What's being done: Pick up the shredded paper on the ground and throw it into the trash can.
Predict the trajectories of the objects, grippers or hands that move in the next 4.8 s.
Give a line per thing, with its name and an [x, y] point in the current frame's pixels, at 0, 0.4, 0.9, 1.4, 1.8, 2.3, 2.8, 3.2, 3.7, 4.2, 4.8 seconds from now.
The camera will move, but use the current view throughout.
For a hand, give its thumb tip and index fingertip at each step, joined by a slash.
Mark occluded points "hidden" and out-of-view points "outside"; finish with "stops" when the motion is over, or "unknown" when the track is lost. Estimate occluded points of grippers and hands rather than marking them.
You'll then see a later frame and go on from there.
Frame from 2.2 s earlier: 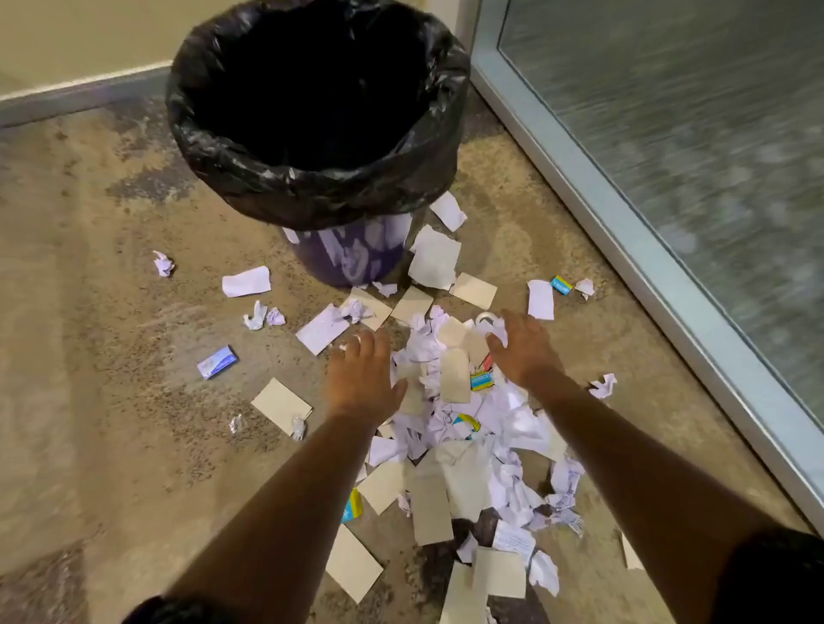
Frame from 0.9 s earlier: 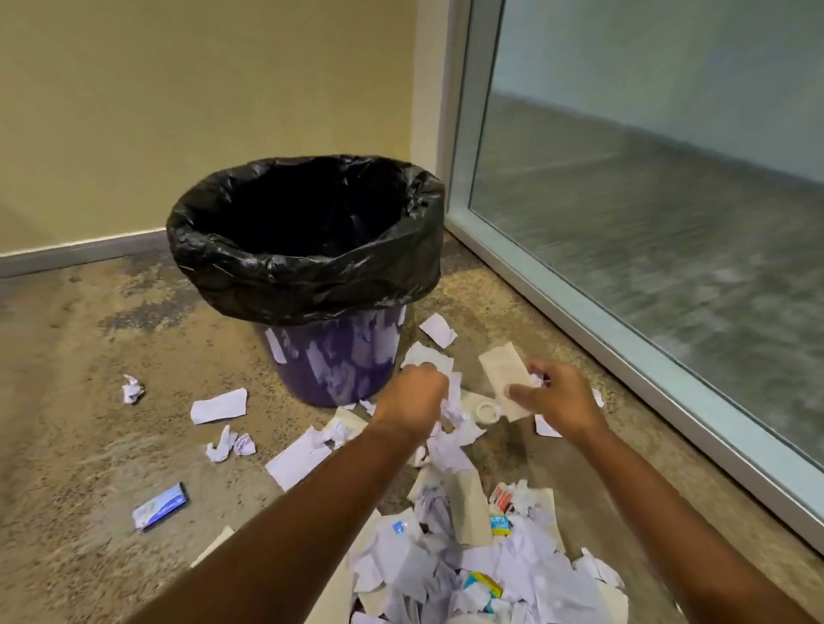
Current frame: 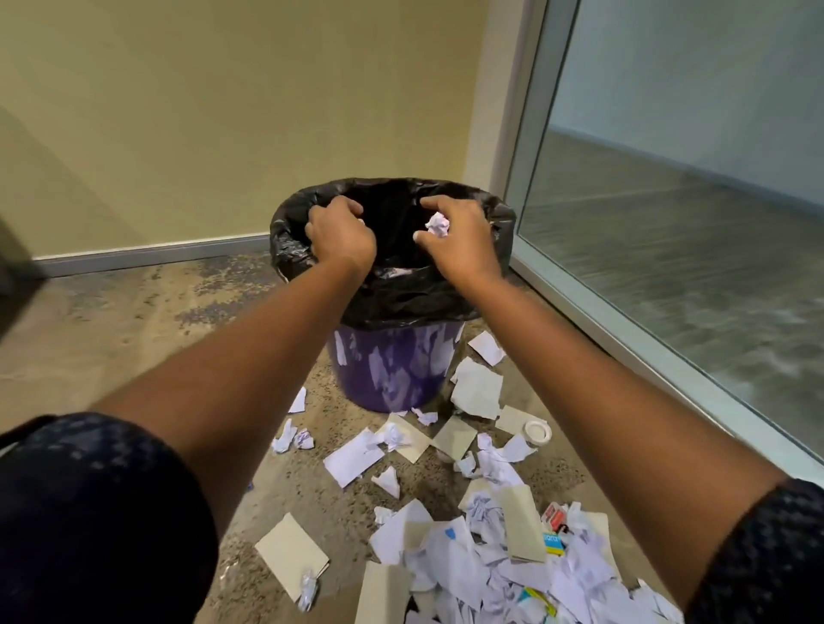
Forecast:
bunch of white sheets and beige card: [406, 534] [406, 534] [406, 534] [430, 541] [457, 444] [421, 323] [377, 187] hidden hidden hidden hidden
crumpled white paper: [484, 515] [484, 515] [484, 515] [494, 517] [496, 218] hidden hidden hidden hidden hidden hidden
blue-marked white paper with scraps: [453, 560] [453, 560] [453, 560] [453, 560] [453, 560] [453, 560] [453, 560] [453, 560] [453, 560] [434, 526] [403, 327]
wad of crumpled white paper: hidden hidden hidden hidden [482, 516] [482, 516] [482, 516] [482, 516] [472, 530] [458, 523] [468, 170]
left hand: [352, 221]/[353, 210] [374, 240]/[355, 211] [447, 541]/[384, 494] [436, 547]/[420, 535] [437, 411]/[432, 403] [395, 296]/[384, 276] [344, 168]/[312, 176] [411, 393]/[394, 352] [439, 523]/[391, 460] [439, 525]/[450, 517] [405, 312]/[402, 280]
right hand: [419, 230]/[423, 197] [514, 341]/[501, 317] [478, 532]/[497, 474] [522, 505]/[494, 480] [501, 224]/[492, 189] [519, 250]/[527, 218] [513, 482]/[513, 449] [479, 502]/[505, 454] [450, 524]/[465, 453] [443, 537]/[444, 515] [456, 166]/[454, 138]

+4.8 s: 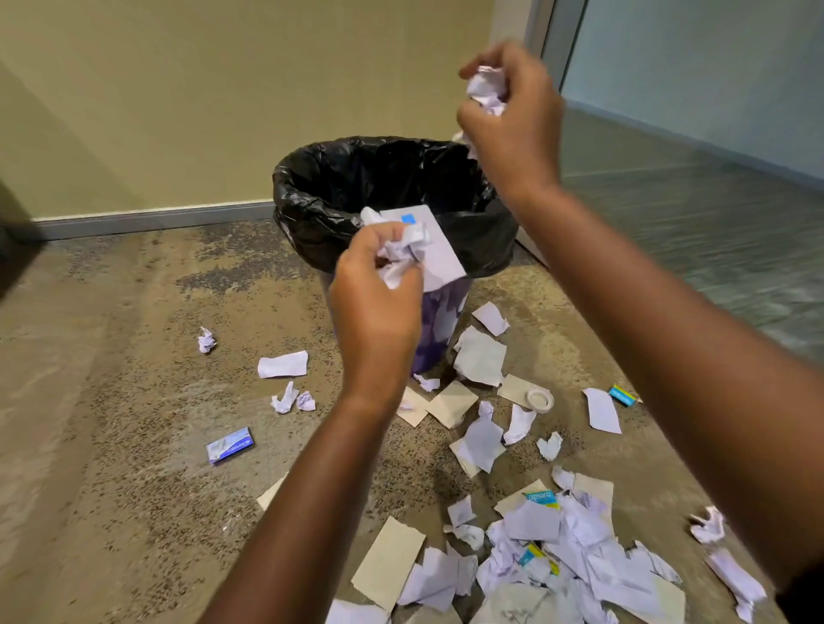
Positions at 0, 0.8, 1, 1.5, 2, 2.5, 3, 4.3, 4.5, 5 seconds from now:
small bunch of white paper scraps: hidden hidden hidden hidden [511, 562] [464, 483] [414, 389] hidden hidden hidden
bunch of white scraps and beige card: [530, 515] [530, 515] [530, 515] [530, 515] [534, 504] [535, 447] [503, 156] hidden hidden hidden
blue and yellow wrapper: [542, 498] [542, 498] [542, 498] [542, 498] [500, 496] [479, 478] stops
left hand: [412, 259]/[409, 224] [393, 191]/[379, 176] [404, 205]/[373, 165] [560, 551]/[476, 490] [519, 578]/[488, 514] [447, 491]/[472, 466] [416, 383]/[407, 357] [391, 143]/[363, 157] [427, 146]/[416, 145] [554, 496]/[515, 427]
right hand: [469, 104]/[468, 74] [503, 221]/[491, 202] [540, 304]/[526, 286] [540, 488]/[565, 469] [502, 516]/[505, 479] [548, 445]/[539, 425] [529, 154]/[536, 125] [540, 430]/[528, 413] [554, 469]/[545, 451] [552, 577]/[576, 514]

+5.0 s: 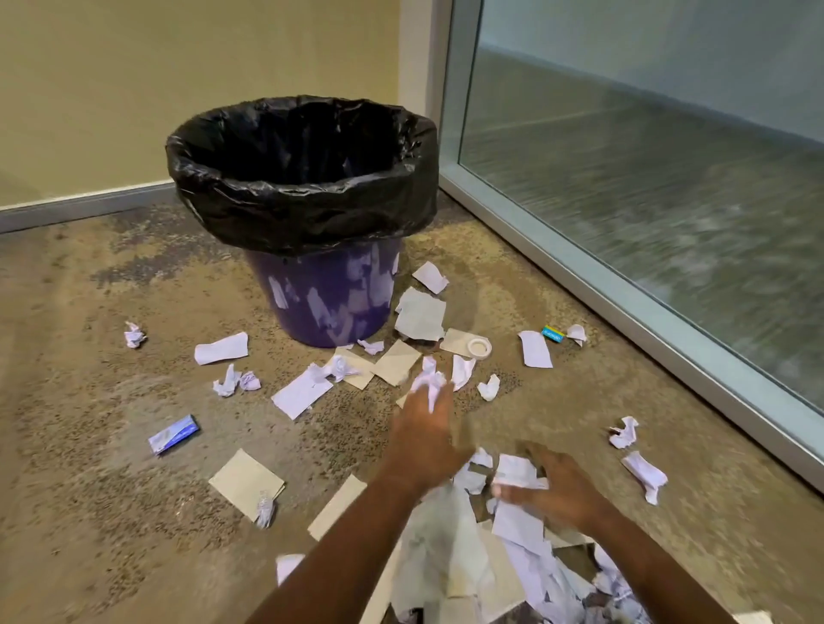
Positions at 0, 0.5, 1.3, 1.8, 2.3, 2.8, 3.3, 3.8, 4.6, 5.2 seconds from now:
large stained white tissue: [440, 547] [463, 540] [417, 298] hidden hidden hidden hidden hidden hidden hidden
white paper bunch with beige card: [519, 502] [500, 490] [526, 348] [485, 370] [464, 241] [334, 163] hidden hidden hidden hidden
bunch of white paper sheets: hidden hidden [509, 529] [509, 529] [509, 529] [509, 529] [509, 529] [518, 532] [501, 469] [360, 157]
handful of crumpled white scraps: hidden hidden [579, 551] [579, 551] [579, 551] [579, 551] [579, 551] [575, 557] [538, 461] [466, 241]
left hand: [484, 429]/[450, 374] [458, 540]/[448, 455] [426, 255]/[432, 219] unknown
right hand: [486, 498]/[513, 443] [494, 512]/[487, 443] [514, 347]/[535, 321] [479, 372]/[495, 338] [446, 250]/[474, 215] [325, 89]/[385, 112] [487, 338]/[491, 320] [529, 599]/[553, 491] [517, 465]/[515, 442] [444, 253]/[445, 217]

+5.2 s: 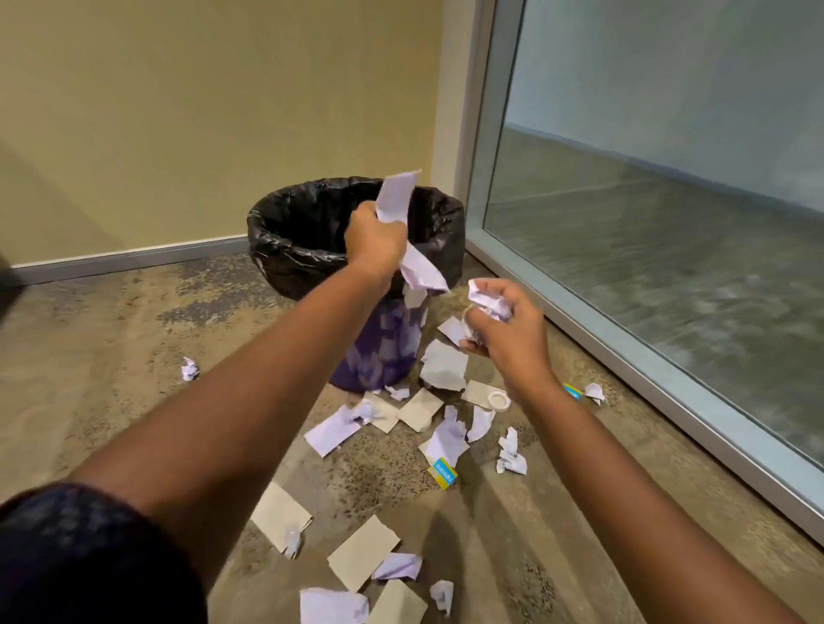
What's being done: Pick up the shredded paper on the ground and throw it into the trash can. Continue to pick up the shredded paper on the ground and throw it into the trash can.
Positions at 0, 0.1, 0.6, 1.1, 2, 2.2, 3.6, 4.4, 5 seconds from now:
bunch of white paper sheets: [403, 234] [378, 231] hidden hidden hidden hidden hidden hidden hidden
handful of crumpled white scraps: [487, 306] [472, 315] [458, 268] [388, 241] hidden hidden hidden hidden hidden
left hand: [390, 226]/[383, 214] [358, 220]/[350, 216] [329, 193]/[311, 205] [389, 397]/[372, 370] outside outside/[612, 609] outside outside/[527, 605] outside/[533, 614]
right hand: [468, 314]/[470, 285] [453, 324]/[454, 298] [442, 267]/[448, 242] [396, 186]/[423, 189] [623, 618]/[626, 575] [605, 610]/[619, 583] outside outside/[611, 614] outside/[542, 560]

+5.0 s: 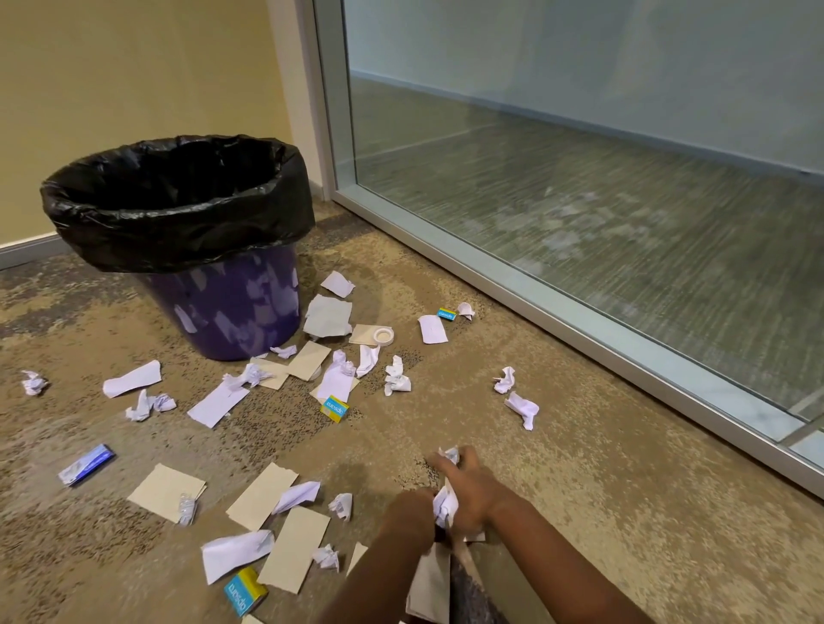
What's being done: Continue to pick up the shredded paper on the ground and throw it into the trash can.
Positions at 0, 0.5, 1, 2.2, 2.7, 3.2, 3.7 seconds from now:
beige cards with white scrap: [433, 553] [388, 491] [263, 229] hidden hidden hidden hidden
torn beige card with crumpled scraps: [453, 508] [458, 484] [371, 403] [173, 157] [186, 187] hidden hidden
wrinkled white paper piece: [237, 553] [237, 553] [237, 553] [237, 553] [237, 553] [234, 559] [255, 546]
left hand: [428, 523]/[425, 496] [381, 472]/[373, 455] [255, 229]/[255, 213] [227, 416]/[212, 405] [246, 464]/[232, 466] [278, 554]/[263, 456] [243, 576]/[266, 478]
right hand: [453, 537]/[427, 452] [444, 489]/[445, 476] [362, 405]/[369, 392] [170, 149]/[175, 136] [176, 200]/[191, 160] [263, 385]/[280, 350] [286, 589]/[280, 485]

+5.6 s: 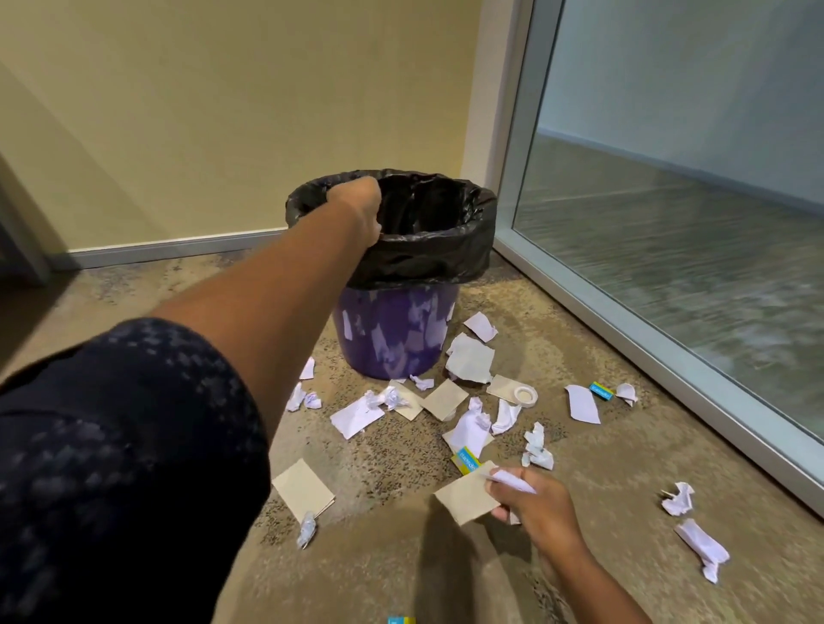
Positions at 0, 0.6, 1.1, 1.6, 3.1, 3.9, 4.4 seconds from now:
beige card with folded white scrap: [482, 491] [427, 171] hidden hidden hidden hidden hidden
blue and yellow wrapper: [400, 620] [400, 620] [400, 620] outside [292, 493] [302, 519] [309, 512]
beige cards with white paper: [469, 431] [469, 431] [469, 431] [469, 431] [445, 437] [451, 437] [450, 459]
folded beige card: [303, 490] [303, 490] [303, 490] [303, 490] [303, 490] [319, 522] [325, 509]
left hand: [367, 191]/[355, 188] [368, 422]/[365, 390] [426, 556]/[413, 519] outside/[434, 546] [310, 503]/[320, 484] [308, 531]/[328, 521] [298, 522]/[338, 510]
right hand: [487, 489]/[488, 481] [428, 170]/[440, 166] [455, 303]/[459, 282] [458, 486]/[451, 447] [455, 460]/[452, 439] [446, 440]/[473, 424] [446, 475]/[479, 444]

